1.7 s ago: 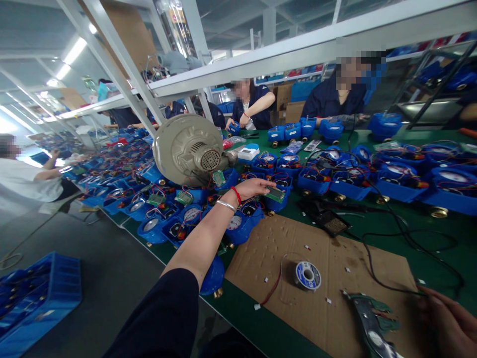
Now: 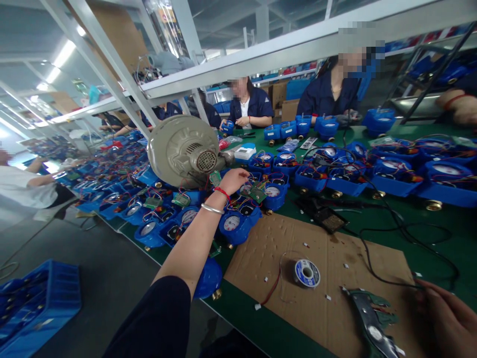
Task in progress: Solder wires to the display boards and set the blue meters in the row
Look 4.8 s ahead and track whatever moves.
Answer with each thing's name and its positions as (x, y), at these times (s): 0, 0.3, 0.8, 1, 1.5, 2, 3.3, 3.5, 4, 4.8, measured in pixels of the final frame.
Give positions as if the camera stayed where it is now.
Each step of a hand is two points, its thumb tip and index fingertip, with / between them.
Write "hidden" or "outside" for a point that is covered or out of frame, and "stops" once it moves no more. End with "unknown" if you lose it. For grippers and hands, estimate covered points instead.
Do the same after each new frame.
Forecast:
green display circuit board with wires: (258, 193) (258, 193) (256, 193) (257, 193) (261, 188) (281, 192) (266, 200) (266, 200) (266, 200) (253, 199)
left hand: (249, 181)/(252, 177) (252, 188)/(250, 190) (251, 185)/(250, 189) (249, 183)/(251, 186) (249, 184)/(250, 186) (248, 183)/(250, 186) (249, 188)/(249, 190) (249, 189)/(248, 190) (250, 187)/(245, 192) (246, 198)/(250, 192)

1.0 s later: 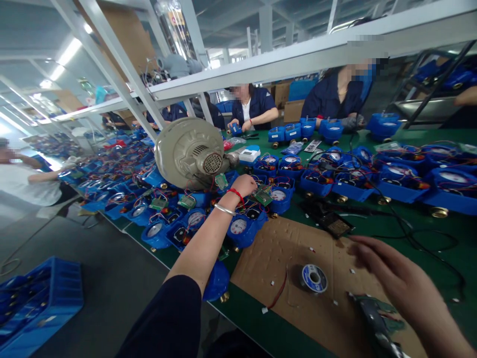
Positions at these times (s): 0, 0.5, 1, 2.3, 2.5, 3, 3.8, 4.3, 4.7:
green display circuit board with wires: (263, 197) (267, 192) (288, 197) (272, 204) (272, 204) (272, 204) (259, 203) stops
left hand: (256, 187)/(257, 190) (255, 188)/(256, 190) (255, 187)/(256, 190) (255, 192)/(255, 193) (256, 192)/(254, 194) (257, 191)/(251, 196) (253, 202)/(256, 195) stops
right hand: (337, 240)/(330, 231) (275, 191)/(275, 196) (296, 193)/(294, 196) (326, 212)/(324, 210) (335, 219)/(333, 217) (304, 213)/(302, 213) (267, 213)/(264, 209) stops

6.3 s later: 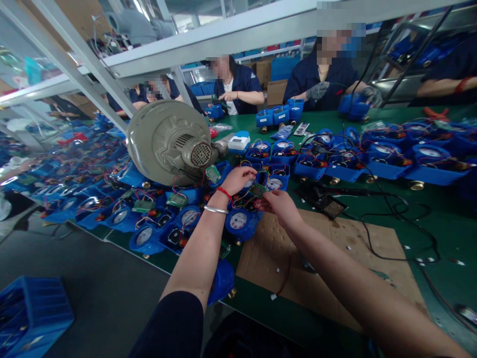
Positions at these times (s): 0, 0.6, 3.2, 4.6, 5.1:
left hand: (254, 177)/(259, 175) (257, 176)/(257, 173) (235, 193)/(238, 194) (254, 214)/(260, 214) (255, 218)/(261, 215)

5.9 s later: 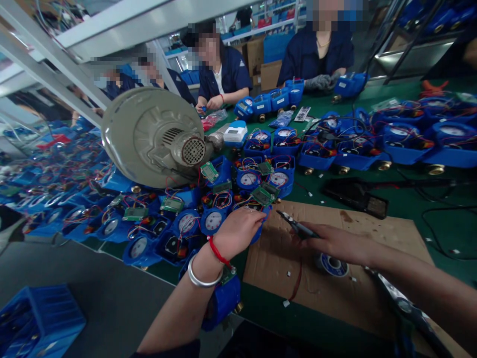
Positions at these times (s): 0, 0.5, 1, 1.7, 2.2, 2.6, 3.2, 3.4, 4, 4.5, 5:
green display circuit board with wires: (262, 196) (262, 196) (262, 196) (262, 196) (262, 196) (262, 196) (263, 191) (263, 191) (261, 195) (259, 193) (252, 187)
small cutting pliers: (300, 228) (284, 221) (283, 220) (281, 217) (322, 218) (329, 221) (342, 227) stops
left hand: (261, 222)/(268, 219) (260, 222)/(268, 219) (261, 221)/(269, 217) (260, 222)/(270, 220) (261, 226)/(269, 224) (261, 208)/(266, 202) (255, 194)/(251, 190) (255, 196)/(252, 188) (254, 201)/(254, 193) (251, 197)/(252, 190) (245, 191)/(246, 190)
right hand: (305, 243)/(296, 241) (294, 238)/(289, 240) unknown

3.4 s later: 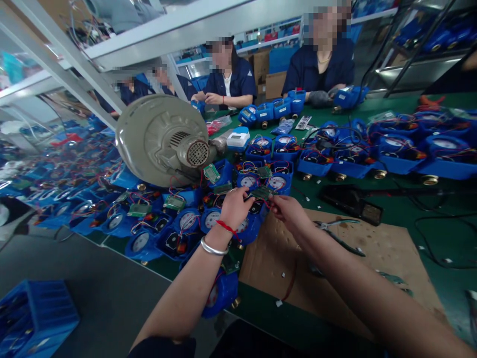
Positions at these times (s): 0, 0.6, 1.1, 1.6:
green display circuit board with wires: (261, 193) (261, 196) (259, 193) (254, 186)
left hand: (253, 198)/(251, 190) (252, 202)/(252, 195) (249, 198)/(251, 191) (244, 192)/(245, 191)

